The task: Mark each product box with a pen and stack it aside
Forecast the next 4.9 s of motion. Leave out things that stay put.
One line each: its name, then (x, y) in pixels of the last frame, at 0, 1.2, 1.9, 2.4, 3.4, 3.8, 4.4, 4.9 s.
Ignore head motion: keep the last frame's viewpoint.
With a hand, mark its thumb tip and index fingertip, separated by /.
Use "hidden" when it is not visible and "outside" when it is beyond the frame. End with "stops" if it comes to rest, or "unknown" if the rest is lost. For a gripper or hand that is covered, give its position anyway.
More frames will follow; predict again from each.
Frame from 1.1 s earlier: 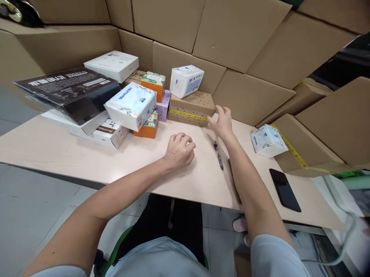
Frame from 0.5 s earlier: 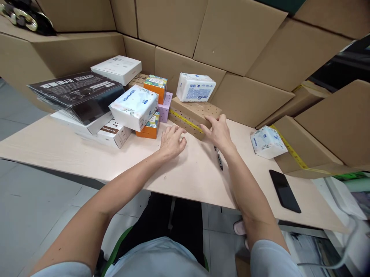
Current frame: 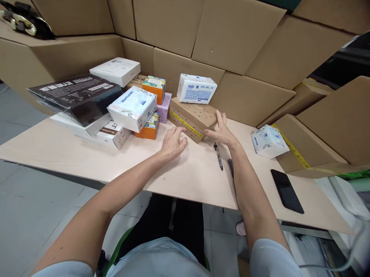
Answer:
brown dotted cardboard box with yellow tape: (193, 119) (204, 138) (196, 143) (197, 144) (210, 130) (209, 139) (204, 140) (204, 144)
black pen: (219, 156) hidden hidden (232, 152) (248, 148) (251, 148) (245, 148) (247, 145)
left hand: (184, 139)/(186, 131) (169, 115)/(171, 123) (173, 126)/(174, 120) (177, 125)/(177, 128) (179, 126)/(178, 116) unknown
right hand: (201, 131)/(216, 110) (234, 158)/(236, 130) (217, 159)/(215, 155) (229, 156)/(229, 152) (256, 144)/(242, 146) (260, 143)/(243, 145) (246, 144)/(236, 146) (239, 146)/(239, 147)

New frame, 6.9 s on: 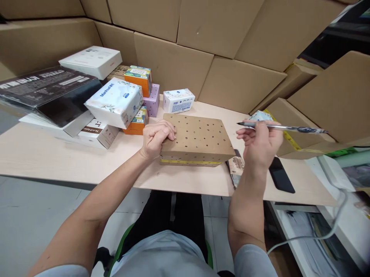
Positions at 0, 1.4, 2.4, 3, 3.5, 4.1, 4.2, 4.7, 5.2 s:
brown dotted cardboard box with yellow tape: (195, 140) (195, 140) (195, 140) (195, 140) (195, 140) (195, 140) (195, 140) (203, 115) (235, 112)
black pen: (282, 128) (218, 157) stops
phone with banknotes in clear case: (236, 168) (257, 159) (211, 160) (212, 160) (267, 179) (244, 173) (255, 178) stops
left hand: (169, 128)/(174, 142) (169, 127)/(173, 141) (171, 129)/(174, 144) (171, 129)/(174, 143) (171, 129)/(174, 143) (171, 128)/(174, 142) (169, 127)/(174, 141) (159, 111)/(169, 114) (171, 119)/(178, 129)
right hand: (254, 119)/(252, 124) (257, 159)/(258, 153) (232, 147)/(205, 143) (234, 148)/(208, 140) (273, 174)/(263, 161) (234, 171)/(244, 155) (221, 167)/(231, 144) (208, 126)/(212, 111) (237, 118)/(247, 109)

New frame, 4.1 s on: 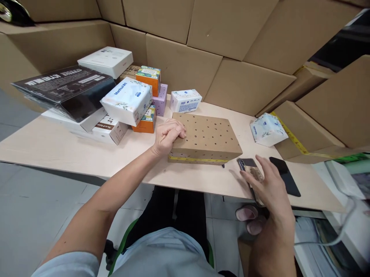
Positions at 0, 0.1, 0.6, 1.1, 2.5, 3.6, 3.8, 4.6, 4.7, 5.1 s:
brown dotted cardboard box with yellow tape: (204, 138) (204, 138) (211, 115) (243, 114) (247, 113) stops
white and blue tissue pack: (186, 101) (186, 101) (186, 101) (186, 101) (191, 121) (200, 141) (202, 141) (202, 144) (200, 145) (202, 142)
phone with banknotes in clear case: (251, 174) (265, 175) stops
left hand: (182, 126)/(184, 140) (180, 125)/(183, 139) (170, 110)/(178, 113) (181, 118)/(186, 128) unknown
right hand: (240, 171)/(250, 157) (228, 167)/(238, 145) (215, 127)/(220, 112) (244, 120)/(255, 111) (202, 117)/(205, 115) (214, 131)/(213, 135) (215, 132)/(213, 141) (213, 140)/(214, 136) (211, 144)/(211, 135) (211, 141)/(213, 139)

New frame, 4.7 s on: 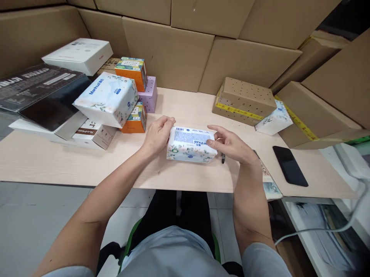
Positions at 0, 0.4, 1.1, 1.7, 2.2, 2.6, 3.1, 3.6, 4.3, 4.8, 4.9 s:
black pen: (223, 158) (223, 158) (224, 149) (255, 128) (231, 123) (222, 126) (221, 126) (223, 139) (222, 154) stops
phone with banknotes in clear case: (267, 178) (267, 178) (267, 178) (267, 178) (267, 178) (267, 178) (267, 178) (267, 178) (250, 169) (255, 172) (268, 183)
left hand: (174, 118)/(175, 127) (172, 113)/(175, 127) (170, 118)/(168, 130) (182, 133)/(181, 126) (185, 137)/(184, 130) stops
right hand: (205, 140)/(206, 129) (205, 137)/(208, 134) (221, 139)/(230, 144) (238, 122)/(244, 123) (208, 122)/(210, 126) (201, 128)/(201, 133) (202, 126)/(203, 131) (222, 142)/(225, 146) (245, 171)/(259, 163) (249, 170)/(263, 158) (262, 172)/(267, 159)

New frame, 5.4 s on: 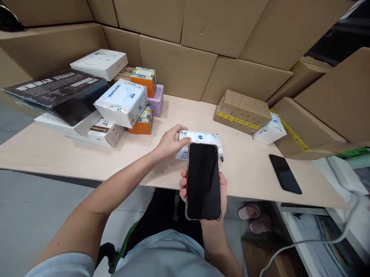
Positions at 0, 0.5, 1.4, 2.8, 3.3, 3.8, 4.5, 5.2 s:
white and blue tissue pack: (199, 143) (193, 144) (198, 146) (262, 110) (301, 110) (264, 95) stops
phone with banknotes in clear case: (203, 182) (208, 170) (241, 175) (251, 179) stops
white and blue tissue pack: (121, 103) (121, 103) (121, 103) (121, 103) (121, 103) (121, 103) (127, 97) (127, 95)
left hand: (188, 139)/(187, 132) (188, 139)/(187, 132) (189, 139)/(187, 131) (183, 126)/(179, 117) (186, 130)/(184, 122) (175, 125)/(176, 114) (137, 109)/(121, 89) (143, 102)/(125, 88)
right hand: (217, 170)/(190, 166) (223, 163)/(198, 157) (260, 169)/(232, 154) (259, 129)/(285, 114) (287, 123)/(329, 114) (247, 111)/(266, 99) (205, 138)/(203, 134) (198, 139)/(195, 136)

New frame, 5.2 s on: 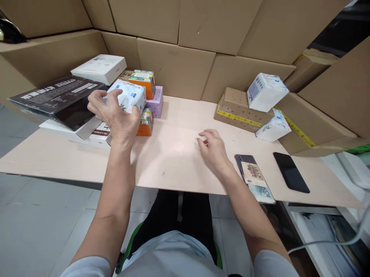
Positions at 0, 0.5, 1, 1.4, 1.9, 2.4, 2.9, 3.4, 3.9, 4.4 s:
black pen: (219, 146) (219, 146) (219, 146) (219, 146) (219, 143) (219, 134) (217, 138) (214, 132) (214, 134) (209, 137)
white and blue tissue pack: (125, 99) (111, 87) (150, 112) (152, 119) stops
small orange printed box: (145, 124) (146, 114) (184, 134) (188, 143) (189, 142) (193, 142) (195, 148) (196, 142) (195, 143) (193, 145)
left hand: (142, 105)/(124, 92) (130, 99)/(123, 91) (155, 113)/(148, 101) (150, 126)/(156, 115) (184, 154)/(181, 124) (186, 153)/(189, 128) (188, 132)/(191, 143) (189, 131)/(191, 135) (187, 133)/(192, 133) (187, 143)/(187, 134)
right hand: (199, 139)/(196, 136) (130, 122)/(131, 110) (190, 148)/(187, 125) (197, 156)/(190, 129) (220, 146)/(223, 146) (217, 142)/(217, 139) (207, 136)/(210, 145) (208, 132)/(205, 140) (206, 136)/(204, 138) (203, 145)/(203, 133)

